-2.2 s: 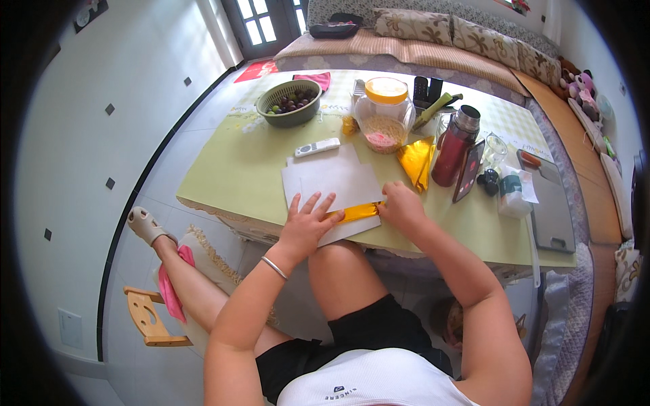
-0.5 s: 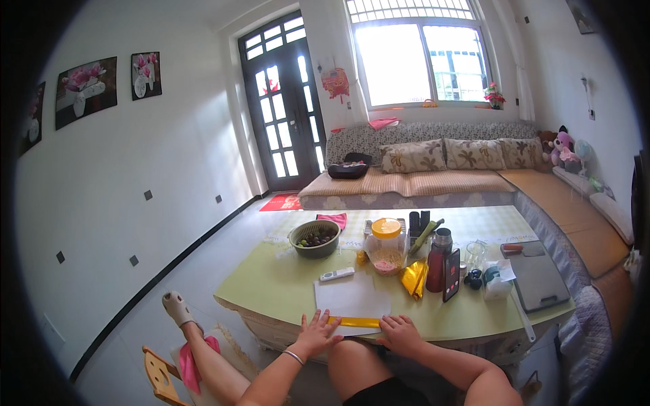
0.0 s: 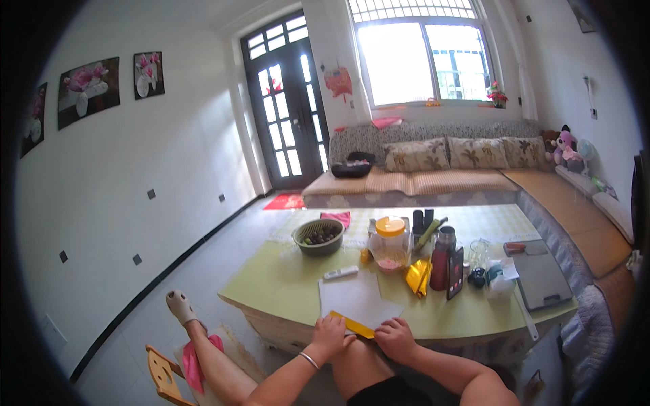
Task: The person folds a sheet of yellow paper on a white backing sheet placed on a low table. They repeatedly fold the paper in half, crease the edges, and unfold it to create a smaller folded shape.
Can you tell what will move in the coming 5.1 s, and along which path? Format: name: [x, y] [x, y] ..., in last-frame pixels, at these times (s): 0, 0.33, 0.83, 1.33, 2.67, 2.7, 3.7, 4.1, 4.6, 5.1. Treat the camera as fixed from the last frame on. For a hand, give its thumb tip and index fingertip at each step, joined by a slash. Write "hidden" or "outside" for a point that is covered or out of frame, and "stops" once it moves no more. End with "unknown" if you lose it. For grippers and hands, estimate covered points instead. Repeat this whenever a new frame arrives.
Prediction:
gold foil paper sheet with white back: [355, 325] [355, 314] [364, 319] [354, 313] stops
left hand: [354, 336]/[343, 319] [341, 327]/[348, 322] [348, 321]/[347, 321] [341, 334]/[341, 331] [369, 334]/[359, 310] [369, 334]/[359, 310] [369, 335]/[359, 313] [369, 337]/[360, 314] [364, 338]/[356, 311] [369, 340]/[359, 314]
right hand: [376, 336]/[377, 335] [369, 340]/[367, 315] [379, 336]/[370, 327] [371, 331]/[371, 328] [381, 305]/[388, 306] [381, 305]/[388, 306] [379, 305]/[386, 306] [365, 320]/[364, 298] [367, 340]/[373, 308] [366, 340]/[374, 308]

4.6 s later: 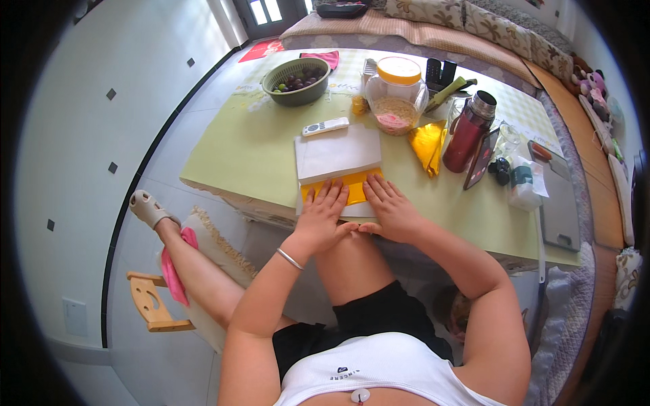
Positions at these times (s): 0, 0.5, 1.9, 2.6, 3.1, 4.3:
gold foil paper sheet with white back: [349, 188] [347, 186] [333, 178] [337, 179] [332, 178] [341, 181]
left hand: [353, 225]/[344, 186] [360, 229]/[348, 189] [359, 194]/[350, 191] [344, 193]/[338, 198] stops
right hand: [358, 228]/[367, 183] [356, 228]/[368, 182] [365, 190]/[368, 183] [364, 182]/[364, 165] [350, 216]/[343, 187] [346, 233]/[352, 187]

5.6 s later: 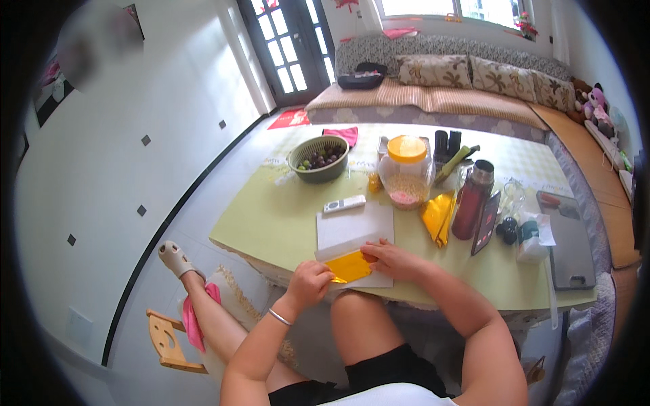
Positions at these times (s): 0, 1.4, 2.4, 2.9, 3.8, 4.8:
gold foil paper sheet with white back: [348, 266] [356, 265] [357, 264] [357, 262] [365, 262] [366, 262]
left hand: [329, 281]/[332, 276] [346, 273]/[334, 258] [346, 272]/[334, 257] [336, 273]/[324, 259] [349, 273]/[341, 265] [352, 269]/[357, 259]
right hand: [370, 267]/[361, 258] [364, 272]/[355, 264] [366, 277]/[358, 265] [362, 275]/[351, 263] [377, 252]/[365, 233] [381, 254]/[369, 248]

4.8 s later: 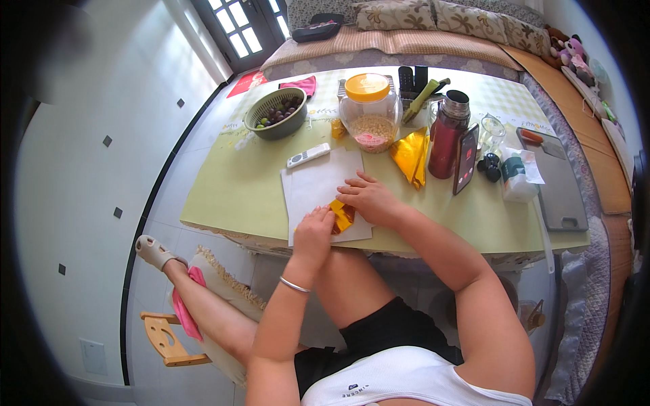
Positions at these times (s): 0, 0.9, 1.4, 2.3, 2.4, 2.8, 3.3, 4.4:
gold foil paper sheet with white back: [340, 214] [335, 213] [330, 214] [331, 214] [331, 212] [330, 214] [333, 216] [328, 225]
left hand: [326, 224]/[330, 212] [337, 229]/[332, 207] [330, 240]/[311, 216] [338, 256]/[332, 227] [338, 256]/[332, 227] [336, 254]/[330, 225] [333, 248]/[310, 217] [303, 239]/[303, 230]
right hand: [355, 204]/[341, 199] [343, 223]/[336, 196] [345, 220]/[342, 189] [349, 223]/[352, 184] [349, 223]/[351, 183] [349, 222]/[344, 191] [358, 213]/[349, 197] [355, 221]/[346, 205]

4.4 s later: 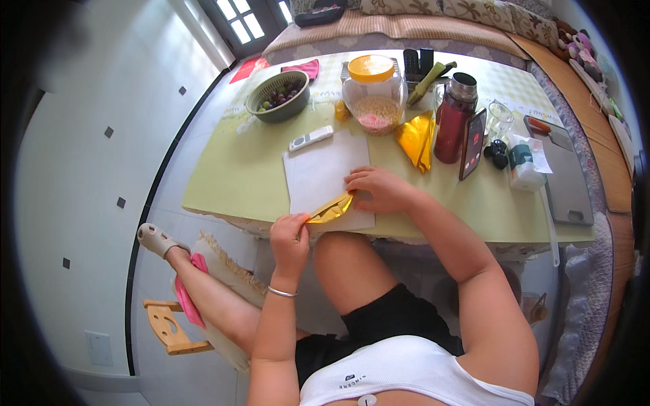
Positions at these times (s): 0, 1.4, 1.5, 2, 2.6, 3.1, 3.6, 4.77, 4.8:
gold foil paper sheet with white back: [331, 209] [335, 173] [337, 171] stops
left hand: [305, 224]/[306, 214] [310, 199]/[308, 195] [311, 198]/[308, 192] [316, 198]/[316, 195] [318, 196]/[319, 193] [318, 198]/[317, 194] stops
right hand: [359, 205]/[350, 189] [371, 159]/[367, 158] stops

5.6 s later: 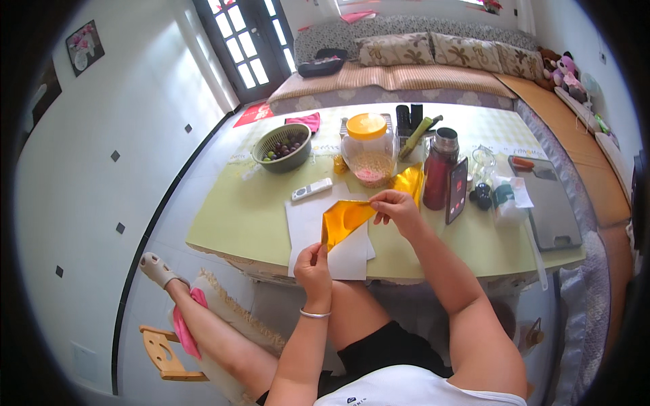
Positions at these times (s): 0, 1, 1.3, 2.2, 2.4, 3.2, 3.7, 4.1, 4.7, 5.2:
gold foil paper sheet with white back: [344, 218] [344, 220] [344, 219] [364, 180] [389, 190] [405, 188] stops
white paper sheet: [321, 238] [321, 238] [321, 238] [321, 238] [321, 238] [321, 238] [321, 238] [321, 238] [319, 241] [327, 254]
left hand: [323, 246]/[320, 246] [324, 247]/[320, 248] [325, 248]/[321, 248] [342, 214]/[343, 215] [372, 216]/[370, 216] [393, 206]/[391, 213] [403, 204]/[406, 217] [362, 218]/[353, 215] [326, 272]/[312, 249] [304, 284]/[314, 265]
right hand: [372, 204]/[369, 203] [373, 202]/[370, 202] [372, 201]/[369, 199] [362, 274]/[365, 278] [368, 287]/[369, 293] [405, 234]/[378, 256] [404, 235]/[378, 254] [382, 234]/[365, 246] [369, 257]/[349, 243] [376, 250]/[354, 240]

